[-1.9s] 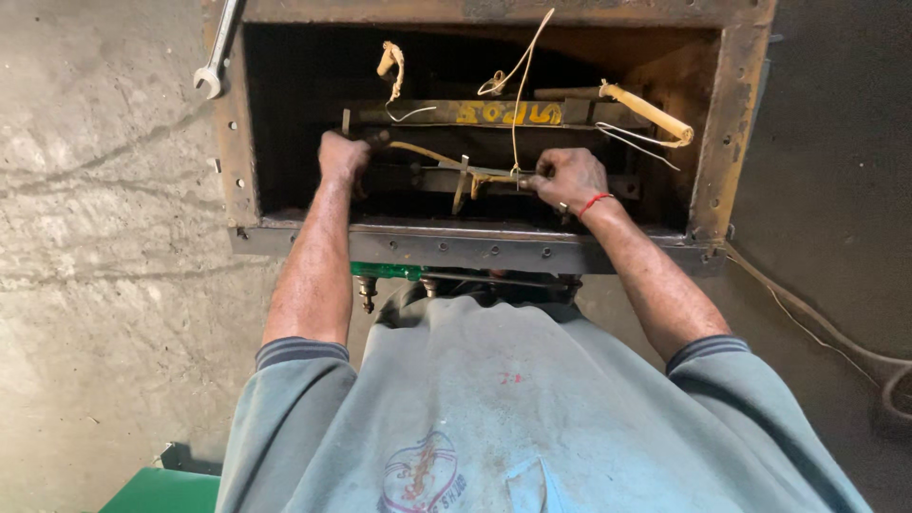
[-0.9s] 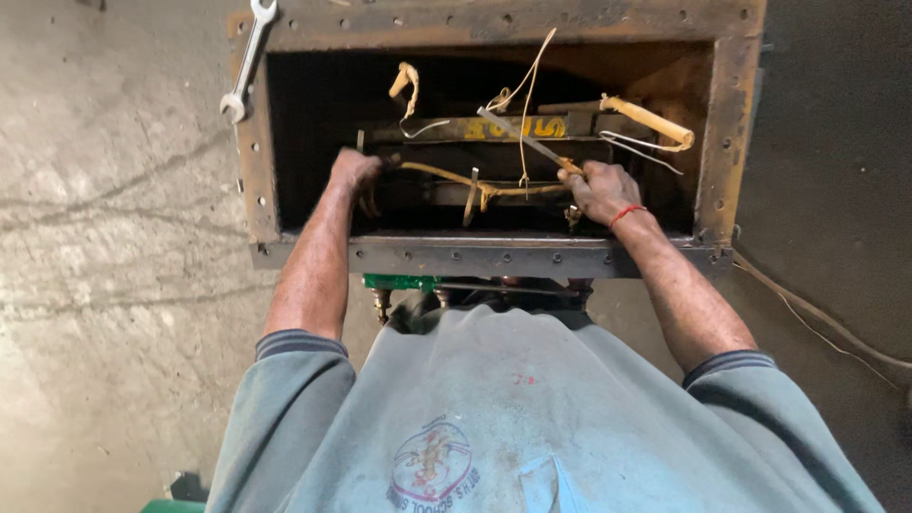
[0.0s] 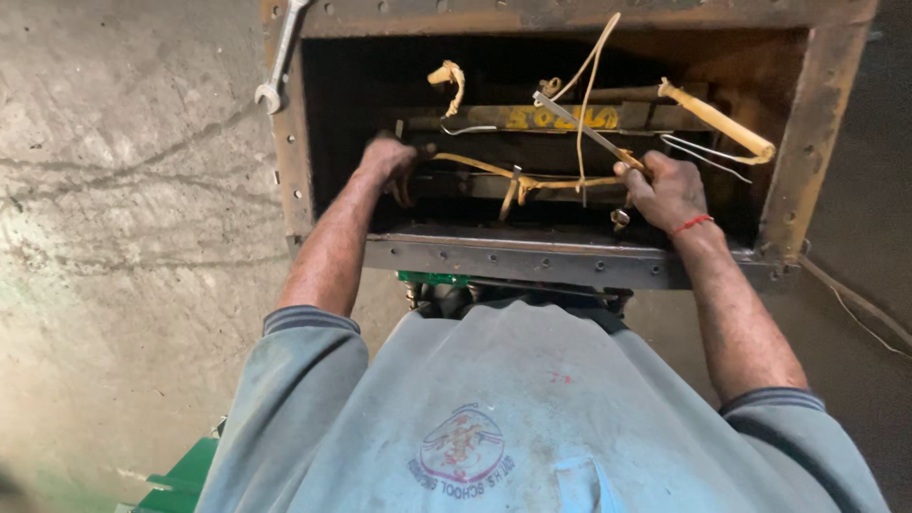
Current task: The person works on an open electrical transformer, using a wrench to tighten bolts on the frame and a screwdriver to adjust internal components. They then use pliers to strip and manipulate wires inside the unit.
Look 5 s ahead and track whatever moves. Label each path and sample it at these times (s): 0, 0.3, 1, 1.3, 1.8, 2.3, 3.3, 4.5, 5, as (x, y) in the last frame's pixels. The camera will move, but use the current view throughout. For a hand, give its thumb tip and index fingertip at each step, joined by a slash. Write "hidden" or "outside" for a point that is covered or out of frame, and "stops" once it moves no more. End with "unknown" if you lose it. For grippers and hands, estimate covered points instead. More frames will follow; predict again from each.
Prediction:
curved paper-wrapped lead with flat metal tip: (398, 138) (394, 138) (395, 153) (395, 150) (391, 165) (390, 167) (396, 152) (410, 177) (436, 171)
left hand: (431, 153)/(405, 163) (423, 152)/(392, 156) (401, 181)/(392, 146) (401, 181)/(402, 143) (401, 185)/(395, 163) (399, 179)/(393, 164) (404, 153)/(402, 173) (405, 166)/(427, 194) (431, 166)/(428, 200)
right hand: (618, 165)/(636, 183) (623, 172)/(640, 173) (662, 206)/(673, 207) (656, 207)/(667, 209) (666, 205)/(677, 205) (692, 200)/(700, 206) (682, 201)/(696, 203) (677, 188)/(693, 217) (671, 190)/(686, 214)

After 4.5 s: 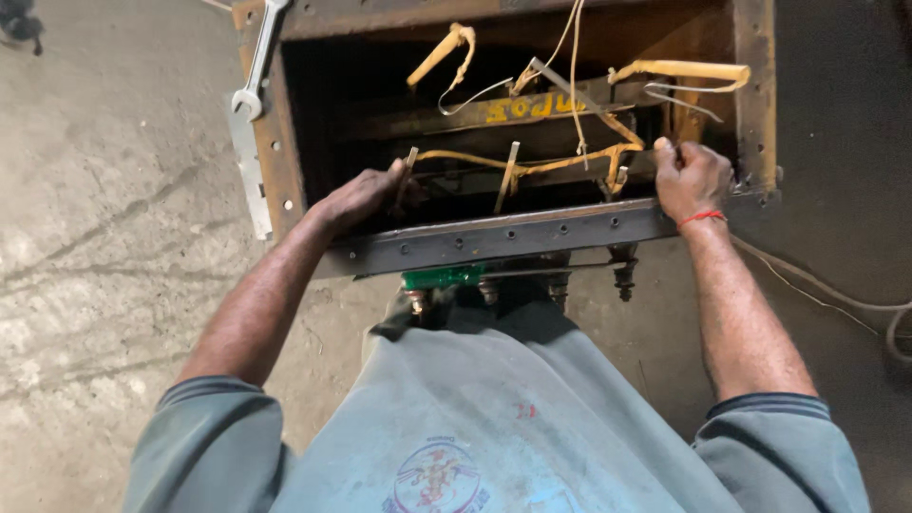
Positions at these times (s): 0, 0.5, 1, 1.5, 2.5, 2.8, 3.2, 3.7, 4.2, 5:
curved paper-wrapped lead with flat metal tip: (406, 170) (423, 168) (431, 174) (400, 160) (408, 164) stops
left hand: (400, 158)/(419, 192) (419, 164)/(416, 206) (427, 165)/(408, 211) (411, 168)/(402, 196) (418, 176)/(407, 182) (416, 180)/(405, 187) (416, 181)/(406, 188) (522, 173)/(499, 167) (506, 203)/(505, 191) (504, 178)/(502, 172)
right hand: (659, 140)/(676, 166) (654, 142)/(671, 163) (650, 148)/(669, 167) (657, 141)/(670, 156) (639, 163)/(643, 165) (645, 164)/(644, 156) (648, 160)/(644, 150) (650, 159)/(653, 140) (649, 161)/(652, 152) (650, 161)/(653, 155)

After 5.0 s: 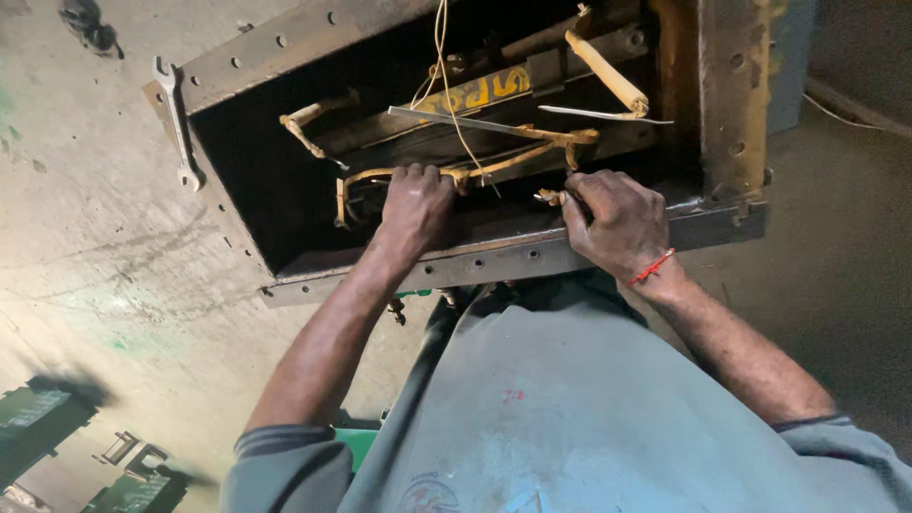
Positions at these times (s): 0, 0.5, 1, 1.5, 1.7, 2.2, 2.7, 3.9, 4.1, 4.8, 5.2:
curved paper-wrapped lead with flat metal tip: (341, 200) (341, 200) (341, 200) (341, 200) (341, 200) (341, 200) (356, 188) (399, 221) stops
short paper-wrapped lead with flat metal tip: (450, 188) (420, 196) (426, 203) (451, 210) (447, 201) (429, 201) stops
left hand: (441, 195)/(441, 187) (433, 215)/(422, 208) (426, 215)/(428, 206) (433, 226)/(432, 227) (434, 192)/(434, 191) (300, 178)/(319, 165) (344, 199)/(357, 194) (386, 218)/(397, 223) (389, 219)/(386, 234) (377, 224)/(382, 227) (379, 225)/(388, 218)
right hand: (565, 195)/(569, 188) (567, 195)/(575, 184) (565, 193)/(573, 184) (559, 202)/(568, 185) (561, 199)/(568, 184) (568, 192)/(579, 189) (623, 180)/(625, 174) (650, 192)/(650, 180) (648, 206)/(647, 195) (656, 197)/(655, 186) (640, 184)/(642, 174)

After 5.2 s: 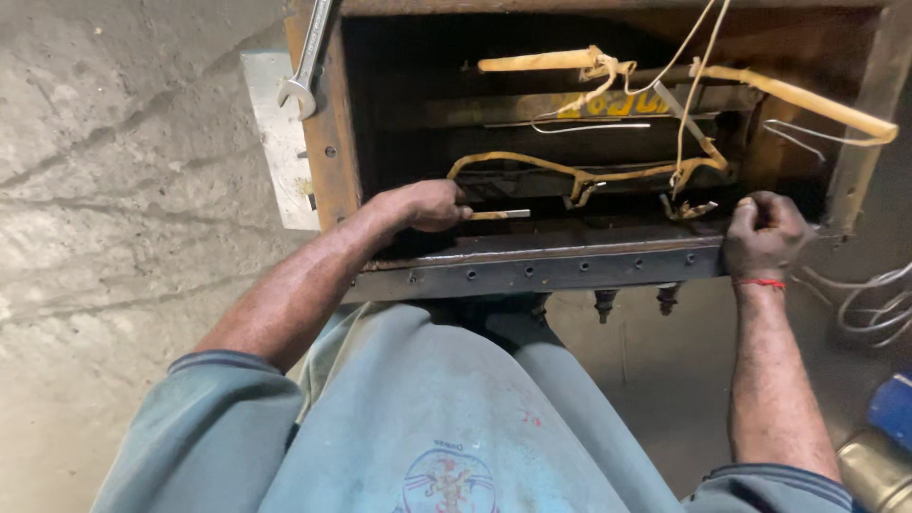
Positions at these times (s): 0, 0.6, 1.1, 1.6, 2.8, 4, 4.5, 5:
curved paper-wrapped lead with flat metal tip: (487, 215) (484, 211) (475, 209) (472, 198) (480, 214) (496, 219) stops
left hand: (471, 215)/(467, 211) (450, 220)/(455, 218) (449, 211)/(453, 208) (438, 204)/(437, 201) (445, 219)/(446, 208) (481, 215)/(488, 206) (482, 203)/(488, 190) (487, 220)/(464, 206)
right hand: (756, 212)/(754, 205) (757, 205)/(756, 207) (489, 208)/(495, 193) (491, 216)/(488, 209) (522, 217)/(510, 207) (522, 211)/(521, 201) (513, 208)/(515, 198) (515, 208)/(518, 197)

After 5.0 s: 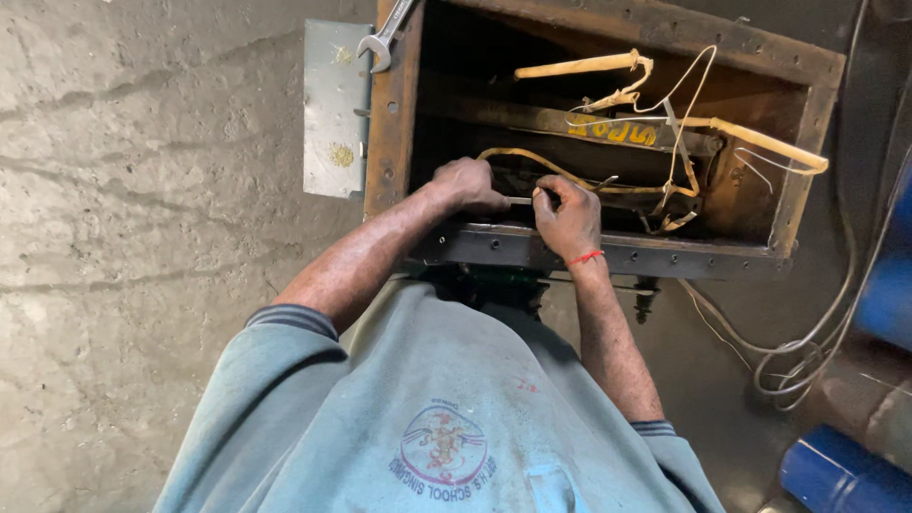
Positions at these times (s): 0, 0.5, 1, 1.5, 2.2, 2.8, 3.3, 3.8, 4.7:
left hand: (504, 207)/(480, 197) (500, 217)/(494, 197) (506, 202)/(479, 196) (492, 191)/(478, 186) (488, 201)/(471, 195) (491, 196)/(474, 186) (495, 197)/(470, 188) (486, 192)/(469, 189) (492, 173)/(490, 173)

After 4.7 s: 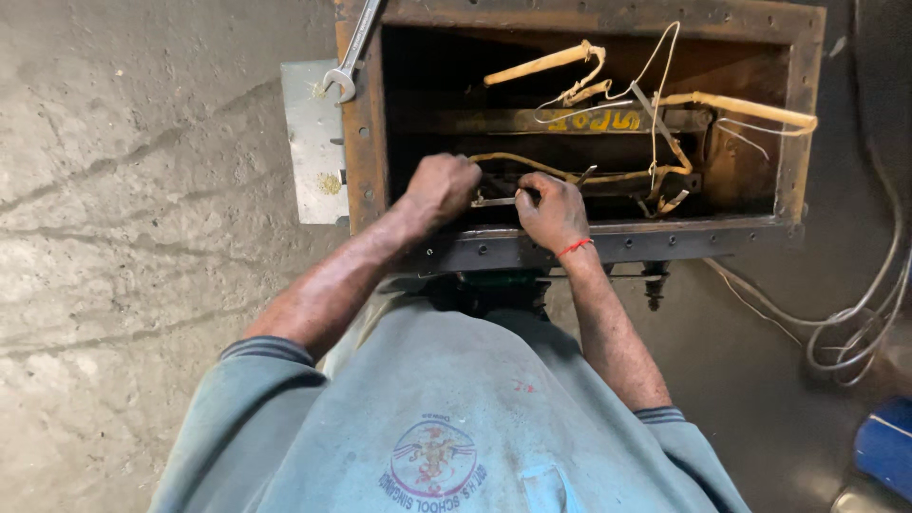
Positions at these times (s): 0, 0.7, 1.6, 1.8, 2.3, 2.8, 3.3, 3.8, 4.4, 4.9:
left hand: (474, 179)/(472, 179) (458, 187)/(478, 166) (465, 206)/(481, 201) (466, 217)/(483, 205) (482, 212)/(481, 208) (466, 195)/(469, 198) (468, 191)/(467, 188) (466, 190)/(465, 194) (373, 283)/(381, 271) (469, 197)/(464, 201)

